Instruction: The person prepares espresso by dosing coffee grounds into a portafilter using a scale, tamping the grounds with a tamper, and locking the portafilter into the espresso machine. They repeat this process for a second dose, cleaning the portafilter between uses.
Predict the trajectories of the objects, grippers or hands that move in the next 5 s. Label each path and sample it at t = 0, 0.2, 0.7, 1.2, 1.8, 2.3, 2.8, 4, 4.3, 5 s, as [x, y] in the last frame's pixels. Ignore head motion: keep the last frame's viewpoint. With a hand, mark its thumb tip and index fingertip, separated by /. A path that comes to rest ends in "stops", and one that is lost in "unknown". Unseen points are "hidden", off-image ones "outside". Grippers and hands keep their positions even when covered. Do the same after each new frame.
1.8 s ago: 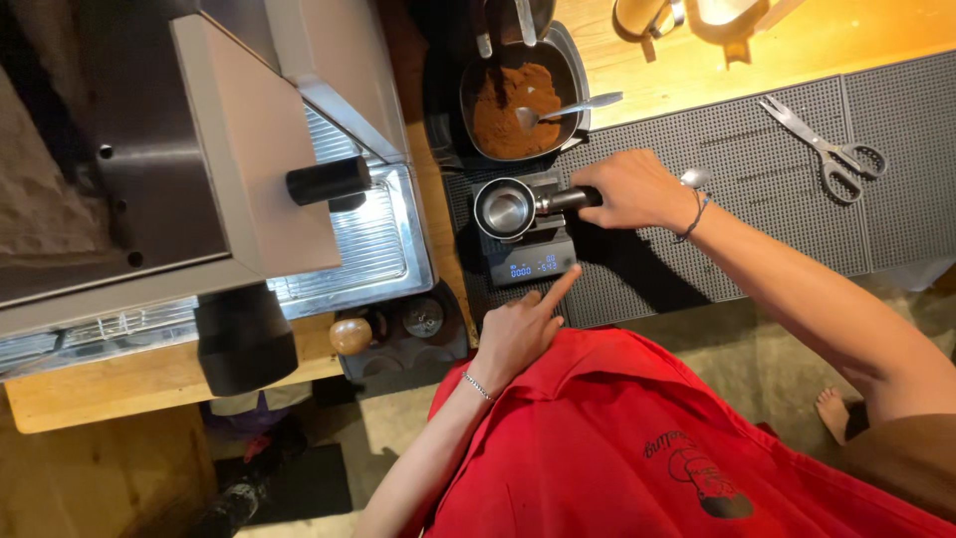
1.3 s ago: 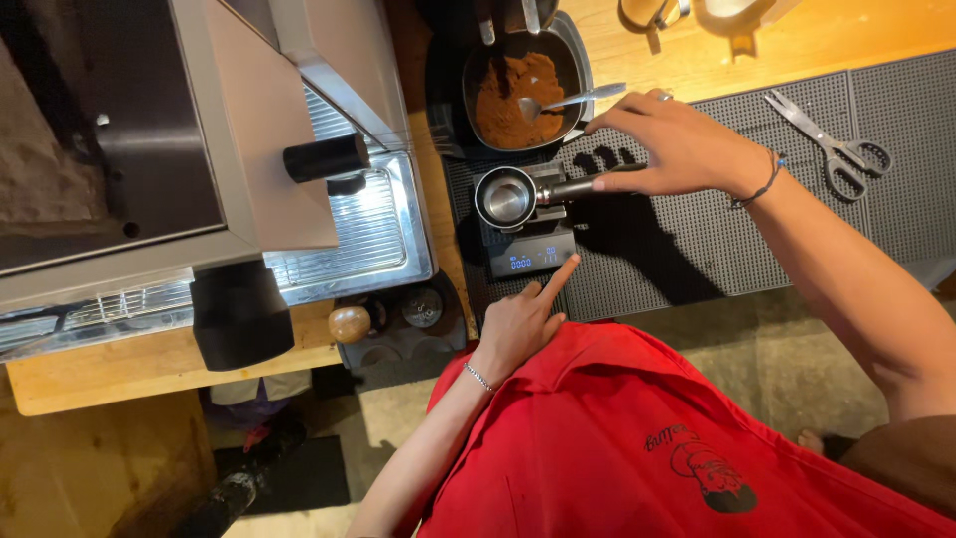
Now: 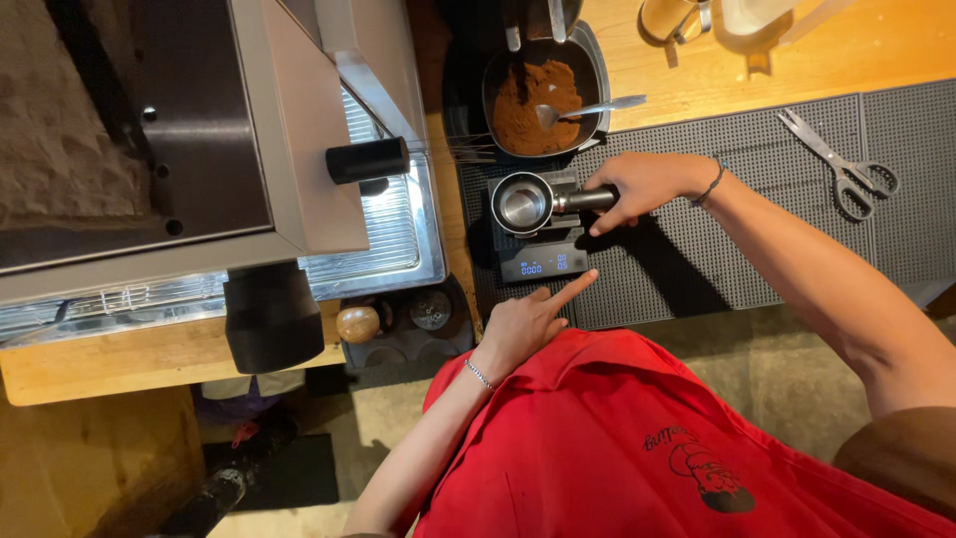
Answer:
steel portafilter with black handle: [556, 200] [556, 200] [558, 201] [561, 125] [541, 36] [542, 53] stops
right hand: [589, 237]/[607, 221] [593, 235]/[596, 205] [589, 233]/[597, 207] [585, 173]/[593, 184] [533, 68]/[525, 89] [535, 90]/[526, 101] [533, 81]/[525, 98] [526, 79]/[528, 90] [518, 90]/[526, 92] [515, 182]/[553, 111]

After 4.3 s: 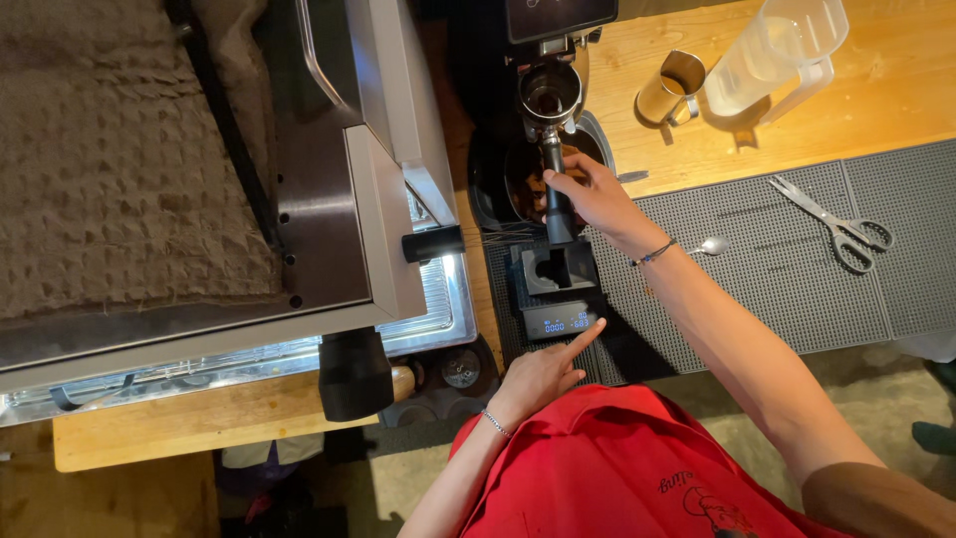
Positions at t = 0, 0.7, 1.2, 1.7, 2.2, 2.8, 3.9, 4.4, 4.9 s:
left hand: [581, 373]/[603, 321] [583, 377]/[602, 324] [578, 374]/[595, 325] [491, 389]/[503, 384] [298, 423]/[290, 415] [336, 399]/[321, 396] [331, 372]/[321, 387] [324, 360]/[308, 372] [327, 358]/[313, 383]
right hand: [536, 174]/[542, 174] [537, 250]/[566, 188] [555, 244]/[571, 196] [555, 225]/[564, 187] [666, 268]/[681, 258] [652, 308]/[679, 287] [646, 317]/[668, 298] [648, 311]/[659, 305] [654, 313]/[665, 303]

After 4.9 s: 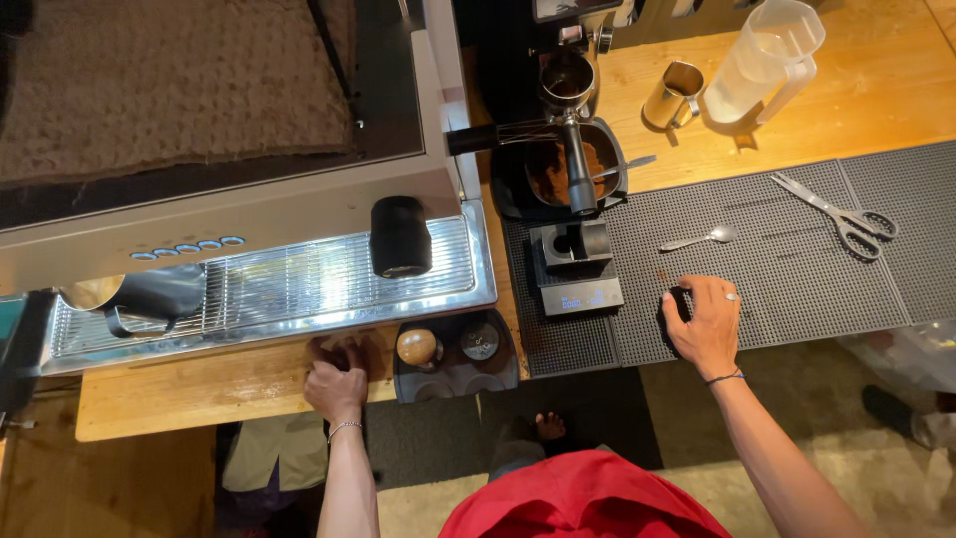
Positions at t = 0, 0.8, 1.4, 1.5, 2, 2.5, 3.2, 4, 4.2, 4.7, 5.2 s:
spouted steel portafilter with black handle: [27, 344] [27, 344] [27, 344] [27, 344] [27, 344] [27, 344] [27, 344] [11, 326] outside outside outside
steel pitcher of espresso: [142, 296] [142, 296] [142, 296] [142, 296] [142, 296] [110, 304] [137, 301] [137, 301] [137, 301] hidden hidden
left hand: [351, 342]/[335, 370] [349, 342]/[343, 371] [359, 346]/[349, 369] [359, 345]/[348, 363] [355, 357]/[352, 372] [326, 434]/[323, 420] [337, 434]/[337, 410] [243, 467]/[244, 446] [209, 510]/[204, 496] outside outside
right hand: [669, 296]/[679, 285] [669, 292]/[676, 293] [680, 296]/[682, 293] [682, 295]/[683, 294] [368, 399]/[371, 405] [122, 318]/[126, 345] [222, 326]/[244, 329] outside/[9, 340] [2, 432]/[29, 445] outside outside

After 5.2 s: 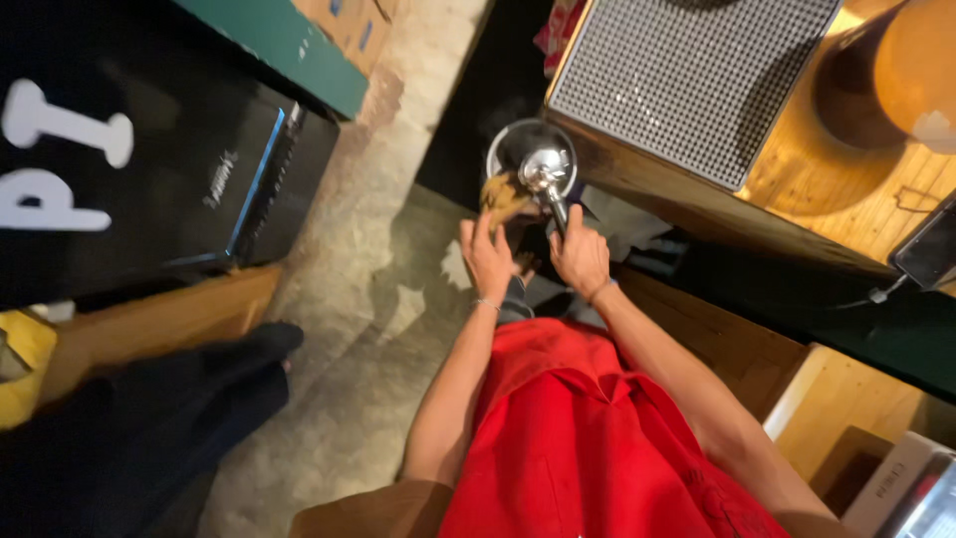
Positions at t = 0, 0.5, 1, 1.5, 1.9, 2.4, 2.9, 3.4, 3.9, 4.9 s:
spouted steel portafilter with black handle: [554, 196] [550, 183] [544, 184] [550, 208] [555, 198] [556, 201] [547, 195] [561, 189] [563, 199] [570, 210]
brown cleaning cloth: [505, 199] [503, 209] [502, 217] [512, 184] [524, 195] [516, 194] [525, 211] [516, 208] [520, 179] [544, 174]
left hand: [497, 228]/[493, 215] [499, 188]/[470, 190] [484, 201]/[472, 193] [527, 198]/[493, 158] [482, 144]/[489, 138] [477, 120]/[501, 120] [516, 190]/[511, 205] [506, 200]/[491, 179] [494, 141]/[500, 143] [522, 206]/[544, 176]
right hand: [556, 233]/[569, 224] [556, 223]/[570, 209] [553, 226]/[566, 221] [550, 246]/[559, 250] [544, 234]/[547, 234] [550, 238]/[552, 241] [556, 233]/[567, 225] [549, 223]/[550, 223] [551, 243]/[559, 242] [572, 252]/[571, 252]

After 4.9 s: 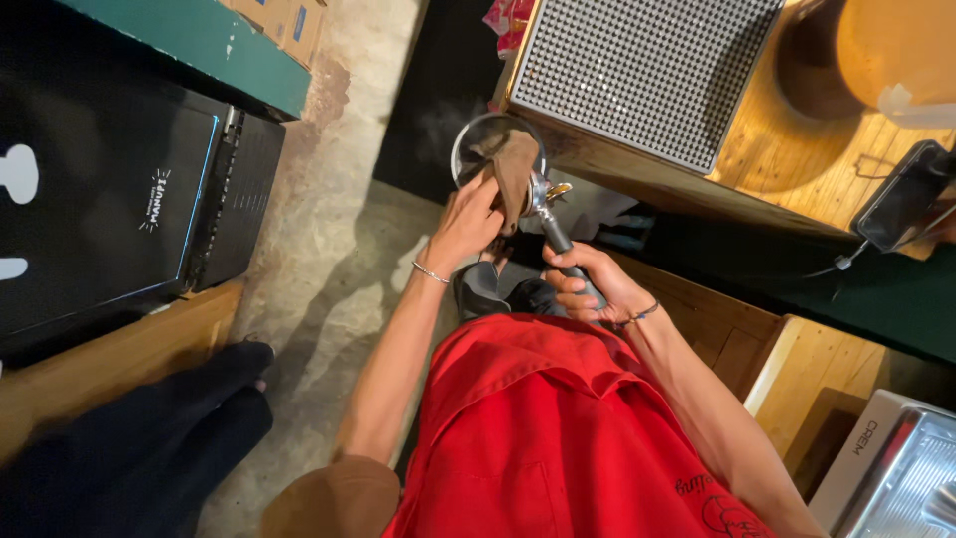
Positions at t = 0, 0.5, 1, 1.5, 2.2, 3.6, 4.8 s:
spouted steel portafilter with black handle: [545, 217] [546, 209] [627, 225] [689, 280] outside outside outside
brown cleaning cloth: [511, 173] [514, 255] [491, 170] [480, 187] [480, 187] hidden hidden
left hand: [493, 212]/[513, 177] [525, 192]/[528, 209] [498, 174]/[482, 167] [567, 220]/[583, 178] outside/[815, 526] outside outside
right hand: [551, 259]/[550, 258] [543, 259]/[545, 257] [626, 284]/[615, 279] [646, 332]/[641, 322] outside outside outside

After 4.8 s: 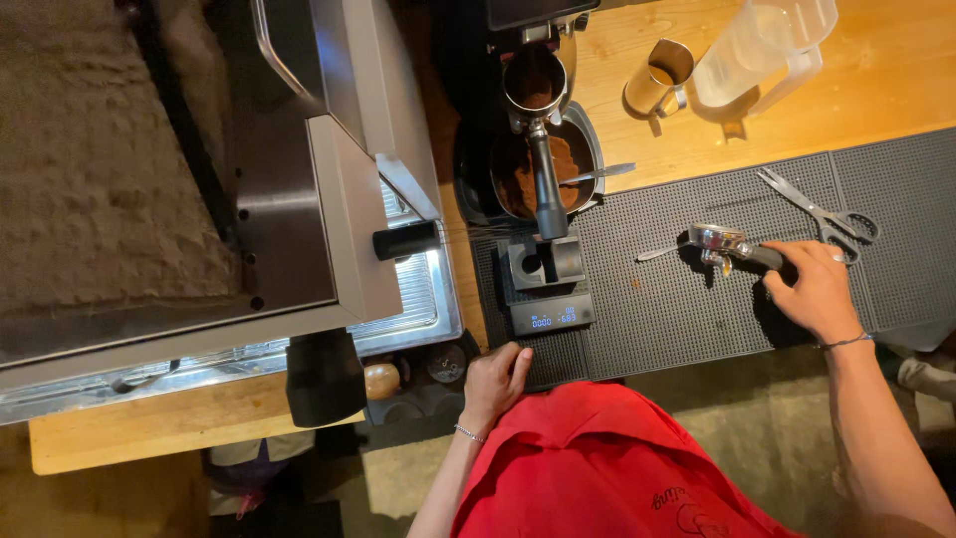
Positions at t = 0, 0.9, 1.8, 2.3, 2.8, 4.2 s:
spouted steel portafilter with black handle: [735, 248] [740, 287] stops
right hand: [775, 275]/[764, 247] [756, 298]/[755, 286] [575, 179]/[590, 164] [529, 171]/[531, 182] [525, 164]/[523, 176] [538, 149]/[534, 167]

